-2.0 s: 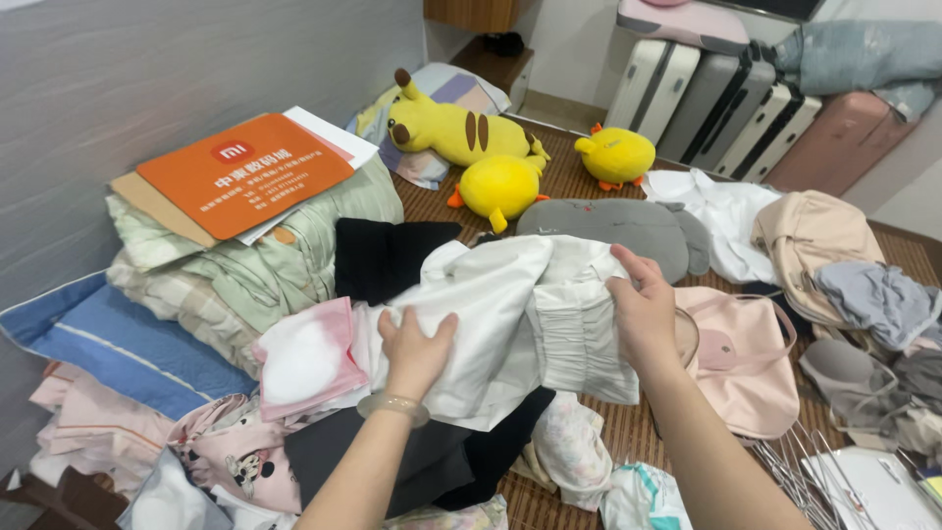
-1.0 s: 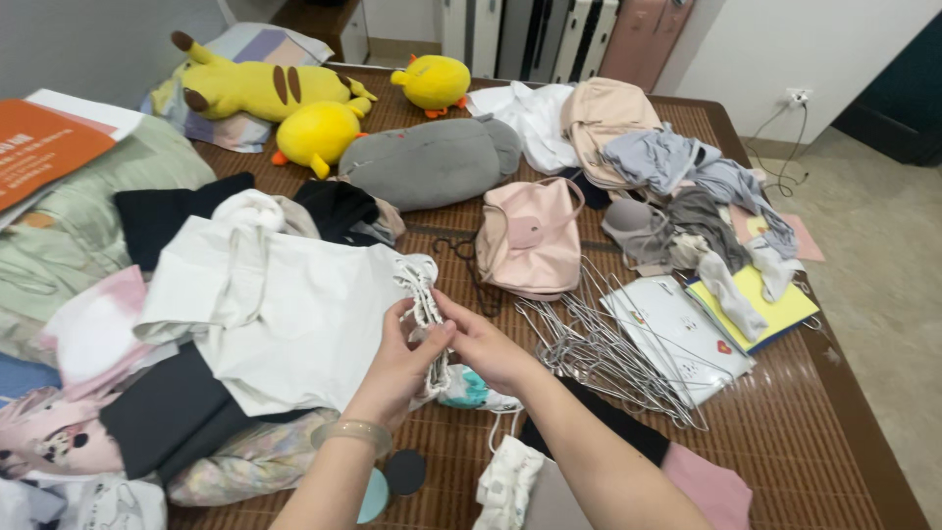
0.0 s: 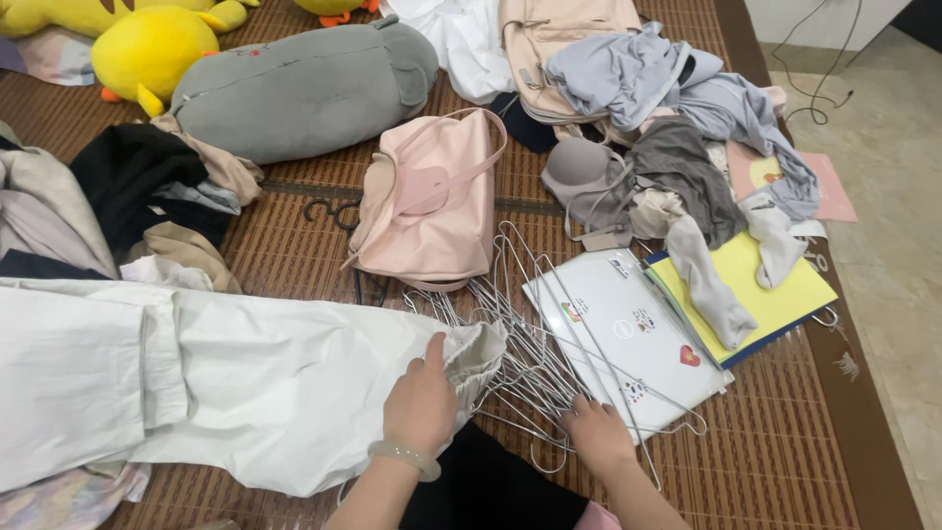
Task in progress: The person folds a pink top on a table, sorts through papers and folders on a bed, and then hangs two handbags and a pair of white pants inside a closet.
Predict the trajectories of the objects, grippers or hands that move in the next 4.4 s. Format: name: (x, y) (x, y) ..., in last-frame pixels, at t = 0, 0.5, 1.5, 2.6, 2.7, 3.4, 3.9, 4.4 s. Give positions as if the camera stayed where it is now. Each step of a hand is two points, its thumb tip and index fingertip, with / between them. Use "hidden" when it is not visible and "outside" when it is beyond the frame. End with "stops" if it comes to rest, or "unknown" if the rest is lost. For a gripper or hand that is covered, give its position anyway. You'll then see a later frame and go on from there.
white pants: (235, 386) (180, 375) (130, 472) outside outside outside outside hidden
metal wire hanger: (589, 339) (564, 322) outside hidden hidden hidden hidden hidden
left hand: (442, 383)/(438, 337) (332, 305)/(316, 267) outside/(14, 359) unknown
right hand: (581, 431)/(566, 416) (578, 293)/(586, 306) outside/(51, 33) unknown

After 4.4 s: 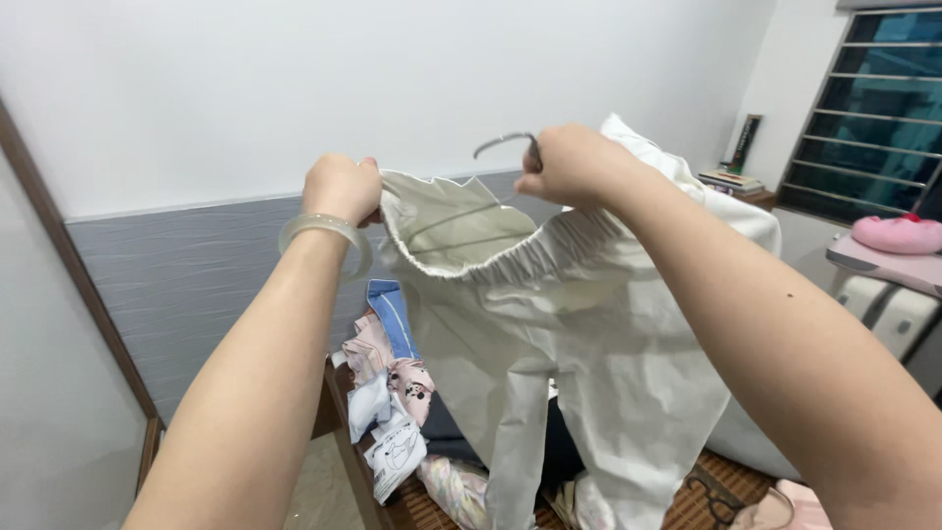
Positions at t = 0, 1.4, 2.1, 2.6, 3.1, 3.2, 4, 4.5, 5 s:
white pants: (567, 346) (87, 401) (145, 398) (167, 388) outside outside (53, 478) (62, 501) (96, 486)
metal wire hanger: (515, 221) (27, 154) (42, 230) (48, 195) (120, 343) (55, 356) outside (49, 287) (56, 304)
left hand: (363, 155)/(357, 187) outside outside outside outside outside outside outside outside
right hand: (522, 187)/(536, 187) outside/(31, 77) (277, 243)/(263, 261) (203, 222)/(166, 242) (31, 401)/outside (82, 375)/(43, 363) (82, 453)/(88, 419) (119, 478)/(113, 491) (148, 452)/(137, 440)

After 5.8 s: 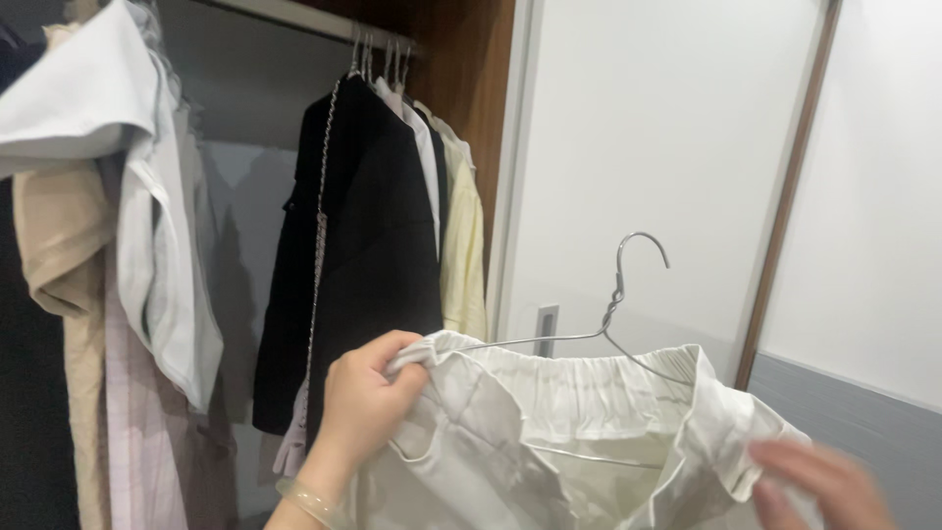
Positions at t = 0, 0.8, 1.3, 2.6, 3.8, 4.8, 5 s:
white pants: (567, 449) (371, 310) (382, 429) outside (317, 269) (313, 187) (315, 185)
metal wire hanger: (596, 375) (391, 269) (459, 350) (487, 484) (305, 167) (317, 103) (314, 97)
left hand: (418, 367)/(428, 353) (222, 264)/(222, 238) (265, 347)/(270, 319) (237, 323)/(260, 343) (180, 156)/(183, 160) (257, 149)/(255, 148) (248, 130)/(258, 135)
right hand: (776, 474)/(792, 441) (520, 301)/(543, 312) (433, 329)/(446, 352) (502, 461)/(492, 471) (408, 178)/(409, 157) (345, 113)/(345, 99) (341, 122)/(350, 91)

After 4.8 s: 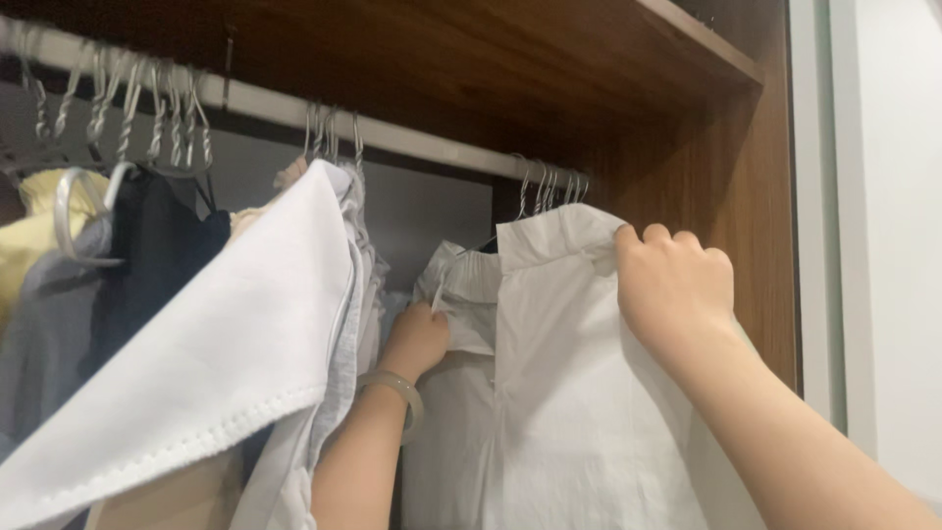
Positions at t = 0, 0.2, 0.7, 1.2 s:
white pants: (552, 375) (559, 376) (576, 372) (604, 359)
metal wire hanger: (518, 236) (517, 228) (506, 204) (506, 204)
left hand: (442, 309)/(431, 303) (437, 287)/(439, 287) (535, 390)/(475, 350) (530, 403)/(516, 389)
right hand: (644, 267)/(633, 242) (633, 280)/(649, 230) (583, 316)/(587, 277) (494, 356)/(502, 346)

